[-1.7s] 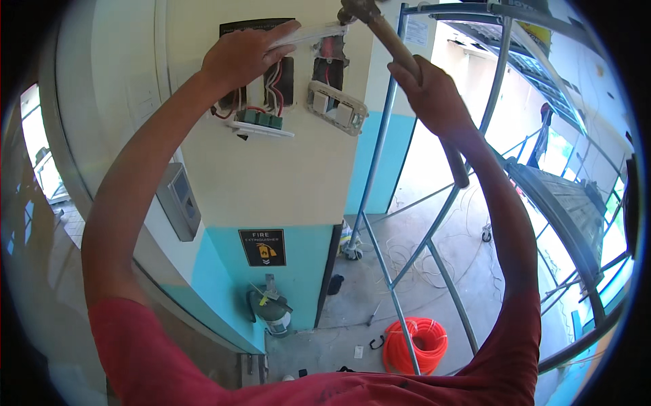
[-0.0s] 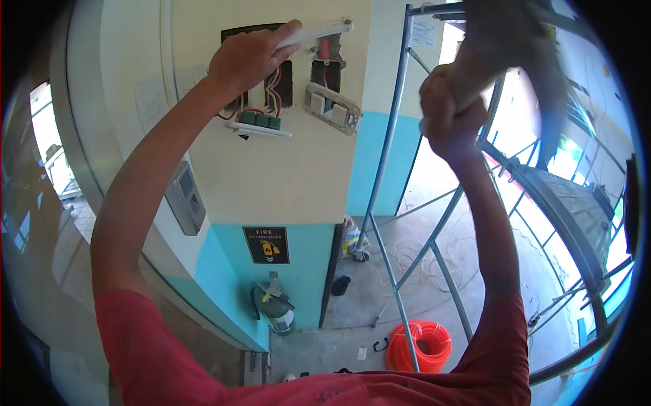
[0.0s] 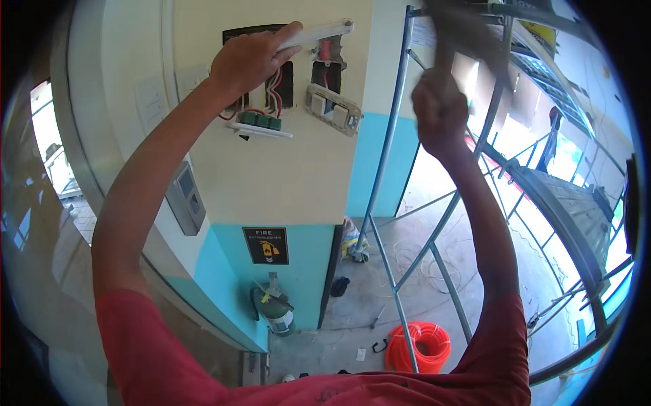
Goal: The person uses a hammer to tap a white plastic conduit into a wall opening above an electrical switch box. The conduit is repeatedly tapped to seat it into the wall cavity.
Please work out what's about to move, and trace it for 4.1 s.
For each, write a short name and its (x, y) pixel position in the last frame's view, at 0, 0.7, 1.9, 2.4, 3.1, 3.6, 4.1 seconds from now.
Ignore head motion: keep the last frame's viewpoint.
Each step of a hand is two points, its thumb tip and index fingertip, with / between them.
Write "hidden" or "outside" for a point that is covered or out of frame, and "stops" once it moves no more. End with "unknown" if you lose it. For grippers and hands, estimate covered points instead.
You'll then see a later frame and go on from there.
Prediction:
claw hammer with wooden handle: (445, 63) (398, 61) (392, 63) (450, 140) (380, 61) (445, 38) (391, 64)
white plastic conduit: (305, 36) (295, 40) (293, 39) (278, 18) (275, 41) (272, 34) (282, 36)
left hand: (288, 49)/(290, 26) (280, 54)/(283, 30) (288, 49)/(284, 28) (278, 29)/(259, 14) (266, 55)/(253, 39) (268, 52)/(255, 41) (272, 50)/(262, 35)
right hand: (404, 82)/(410, 82) (387, 69)/(400, 80) (377, 63)/(394, 70) (449, 136)/(432, 138) (375, 61)/(383, 54) (431, 47)/(430, 43) (385, 75)/(395, 74)

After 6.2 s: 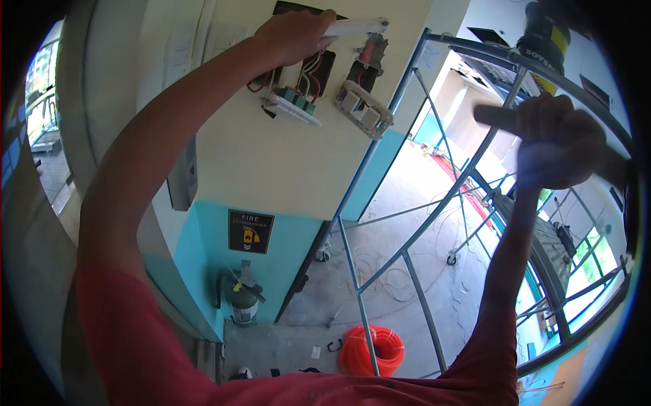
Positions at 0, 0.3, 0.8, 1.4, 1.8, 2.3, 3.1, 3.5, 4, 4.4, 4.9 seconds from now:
claw hammer with wooden handle: (575, 142) (457, 106) (395, 326) (456, 195) (503, 103) (556, 130) (464, 92) (441, 100) (449, 96) (472, 97) (440, 98)
white plastic conduit: (346, 27) (344, 24) (350, 7) (360, 17) (370, 22) (369, 21) (364, 24) (370, 22) (366, 22) (368, 27) (366, 20)
left hand: (339, 35)/(329, 22) (337, 34)/(326, 18) (340, 18)/(312, 16) (354, 24)/(335, 10) (356, 29)/(341, 14) (365, 30)/(339, 19) (360, 32)/(336, 17) (365, 35)/(339, 20) (363, 33)/(334, 19) (364, 35)/(336, 22) (361, 35)/(331, 23)
right hand: (511, 144)/(507, 132) (450, 104)/(449, 125) (392, 328)/(389, 330) (439, 220)/(437, 205) (468, 108)/(464, 109) (511, 109)/(509, 105) (457, 91)/(447, 110) (437, 97)/(434, 110) (435, 98)/(433, 119) (465, 98)/(457, 113) (438, 97)/(436, 117)

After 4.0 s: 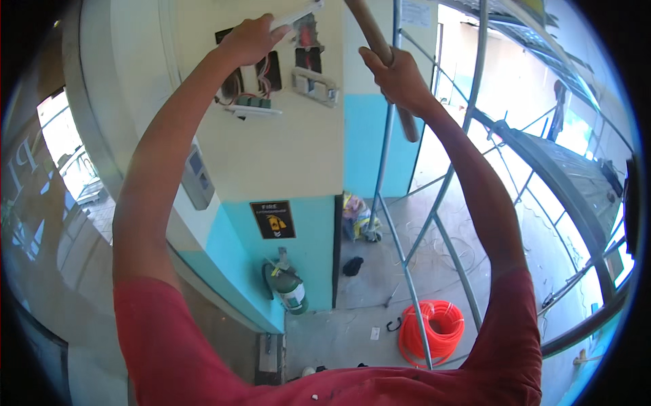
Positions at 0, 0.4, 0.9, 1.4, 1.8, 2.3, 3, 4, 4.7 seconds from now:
claw hammer with wooden handle: (379, 47) (393, 37) (375, 53) (370, 57) (461, 27) (455, 30) (422, 48) (439, 140) (370, 53)
white plastic conduit: (291, 18) (296, 21) (291, 16) (292, 19) (293, 20) (311, 14) (292, 20) (289, 10) (287, 10)
left hand: (289, 30)/(267, 28) (292, 31)/(271, 30) (289, 32)/(267, 33) (289, 32)/(267, 34) (293, 31)/(268, 34) (299, 30)/(275, 33) (288, 33)/(265, 33) (288, 14)/(268, 15) (288, 19)/(270, 14)
right hand: (362, 55)/(376, 75) (381, 41)/(389, 59) (369, 53)/(381, 72) (359, 71)/(369, 86) (392, 33)/(393, 34) (398, 47)/(402, 45) (392, 66)/(404, 79) (438, 167)/(419, 169) (375, 47)/(375, 55)

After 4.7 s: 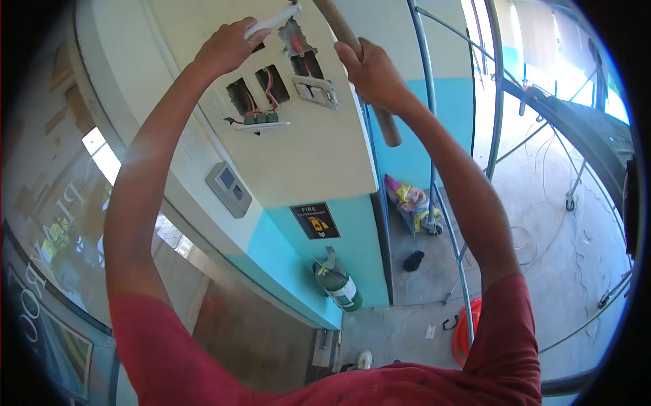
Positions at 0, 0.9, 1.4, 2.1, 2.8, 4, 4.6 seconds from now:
claw hammer with wooden handle: (350, 43) (429, 12) (458, 0) (367, 45) (362, 31) (403, 58) (420, 50)
right hand: (348, 35)/(359, 42) outside outside (348, 32)/(360, 37) (342, 34)/(367, 61) (362, 15)/(382, 53) outside/(387, 19)

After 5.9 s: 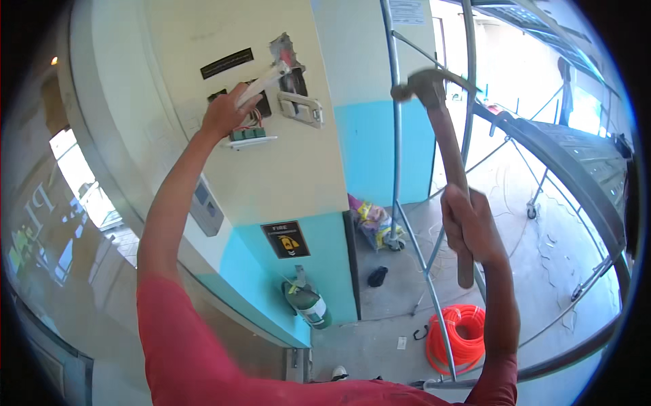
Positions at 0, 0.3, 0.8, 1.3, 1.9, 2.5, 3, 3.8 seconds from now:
claw hammer with wooden handle: (454, 167) (454, 205) (440, 139) (365, 38) (348, 49) (348, 43) (360, 43) (342, 54)
white plastic conduit: (258, 85) (258, 24) (249, 27) (254, 47) (261, 46) (261, 47) (260, 42) (266, 41)
left hand: (258, 94)/(249, 74) (253, 40)/(242, 49) (252, 38)/(237, 40) (253, 59)/(241, 52) (262, 59)/(247, 54) (261, 56)/(245, 50) (260, 53)/(246, 50) (267, 51)/(250, 45)
right hand: (449, 184)/(447, 208) (450, 221)/(451, 228) (438, 162)/(425, 159) (346, 61)/(360, 52) (346, 55)/(364, 55) (334, 51)/(358, 61) (335, 33)/(355, 55) (328, 54)/(346, 65)

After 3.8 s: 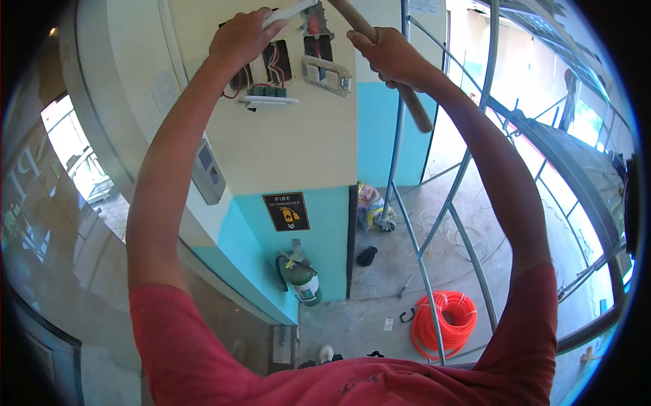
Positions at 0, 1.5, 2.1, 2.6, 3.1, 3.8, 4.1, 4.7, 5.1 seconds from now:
claw hammer with wooden handle: (366, 33) (441, 58) (439, 29) (412, 32) (430, 44) (457, 41) (473, 38) (383, 21) (384, 28)
white plastic conduit: (285, 13) (273, 0) (272, 16) (276, 17) (278, 18) (274, 4) (278, 9) (288, 10) (289, 8)
left hand: (286, 23)/(266, 16) (283, 8)/(255, 2) (275, 27)/(254, 26) (276, 28)/(255, 22) (277, 29)/(258, 21) (287, 8)/(263, 22) (286, 16)/(265, 22) (293, 18)/(274, 19) (296, 18)/(277, 18)
right hand: (354, 32)/(368, 45) (420, 1)/(416, 24) outside/(412, 11) (384, 12)/(393, 31) (397, 4)/(400, 29) (431, 1)/(434, 34) outside/(446, 30) (357, 16)/(377, 31) (363, 16)/(381, 38)

